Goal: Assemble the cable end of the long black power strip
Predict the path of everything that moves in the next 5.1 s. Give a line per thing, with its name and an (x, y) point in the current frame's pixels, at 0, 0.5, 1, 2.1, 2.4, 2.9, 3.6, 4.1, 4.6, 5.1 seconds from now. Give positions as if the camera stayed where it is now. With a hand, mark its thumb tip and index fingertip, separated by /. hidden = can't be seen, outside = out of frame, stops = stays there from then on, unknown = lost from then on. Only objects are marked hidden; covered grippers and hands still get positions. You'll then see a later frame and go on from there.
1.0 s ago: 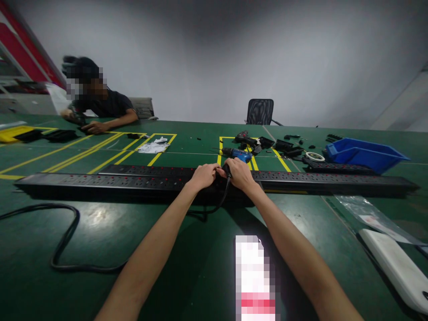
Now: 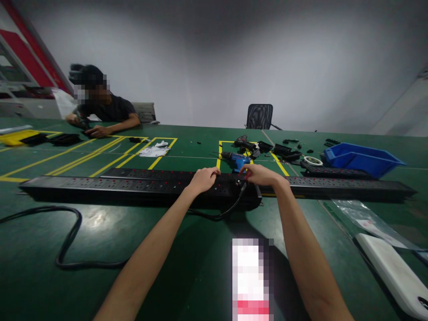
black power cable with plug: (243, 187) (243, 189) (243, 189) (243, 189) (243, 189) (243, 189) (243, 189) (243, 189) (238, 193) (229, 183)
left hand: (216, 173)/(221, 174) (216, 173)/(221, 174) (217, 173)/(221, 174) (218, 172)/(212, 173) (215, 172)/(209, 173) (212, 171)/(207, 172) (211, 172)/(207, 172) (214, 168)/(219, 165) (237, 193)/(256, 191) (226, 179)/(240, 175)
right hand: (250, 178)/(241, 174) (255, 168)/(257, 173) (262, 169)/(265, 175) (263, 167)/(265, 175) (261, 167)/(263, 175) (259, 168)/(260, 175) stops

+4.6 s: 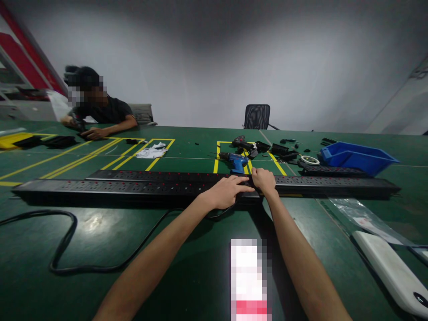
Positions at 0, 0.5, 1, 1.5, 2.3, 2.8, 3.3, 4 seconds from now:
black power cable with plug: (237, 193) (227, 184) (214, 176) (213, 180) (215, 180) (216, 181) stops
left hand: (234, 193)/(254, 191) (224, 180)/(238, 175) (220, 173)/(226, 166) (221, 176)/(224, 169) (221, 178)/(223, 170) (222, 179)/(224, 172) (222, 180)/(225, 173) (217, 174)/(225, 171)
right hand: (254, 169)/(256, 175) (254, 169)/(256, 175) (255, 168)/(256, 175) (255, 169)/(256, 175) (255, 169)/(256, 175) (255, 169)/(256, 175) (255, 169)/(256, 175) (225, 174)/(223, 172)

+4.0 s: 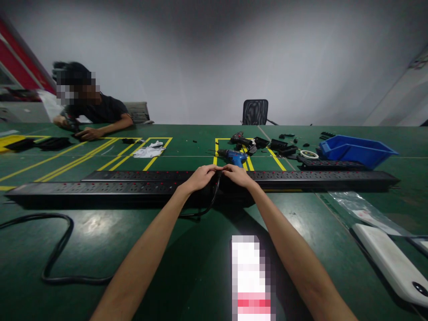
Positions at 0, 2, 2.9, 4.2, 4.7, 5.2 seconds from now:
left hand: (215, 171)/(224, 169) (215, 175)/(216, 173) stops
right hand: (224, 171)/(222, 169) (223, 174)/(226, 174) (231, 162)/(228, 168) (230, 165)/(228, 170) (230, 166)/(227, 167) (222, 180)/(218, 170)

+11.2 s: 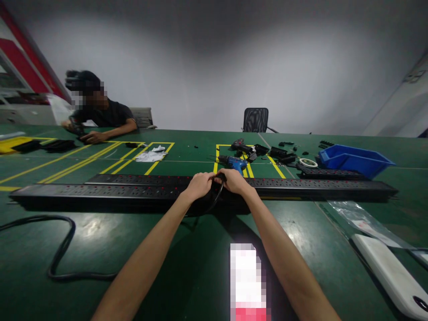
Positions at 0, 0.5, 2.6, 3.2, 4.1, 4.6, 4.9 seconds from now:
black power cable with plug: (221, 187) (224, 182) (245, 191) stops
left hand: (212, 178)/(217, 177) (211, 178)/(216, 177) (213, 177)/(218, 175) (217, 176)/(214, 176) (213, 176)/(209, 177) (211, 175)/(205, 177) (210, 175)/(205, 176)

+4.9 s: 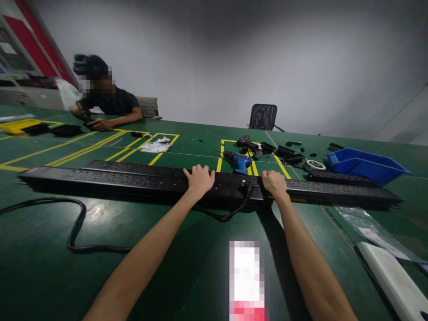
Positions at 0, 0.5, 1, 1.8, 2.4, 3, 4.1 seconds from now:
black power cable with plug: (249, 189) (249, 189) (243, 191) (218, 175) (216, 175) (210, 173) (219, 181)
left hand: (214, 171)/(209, 171) (213, 171)/(208, 171) (237, 188)/(251, 183) (228, 173)/(229, 167) (225, 173)/(224, 167) (222, 171)/(220, 168) (227, 176)/(230, 170)

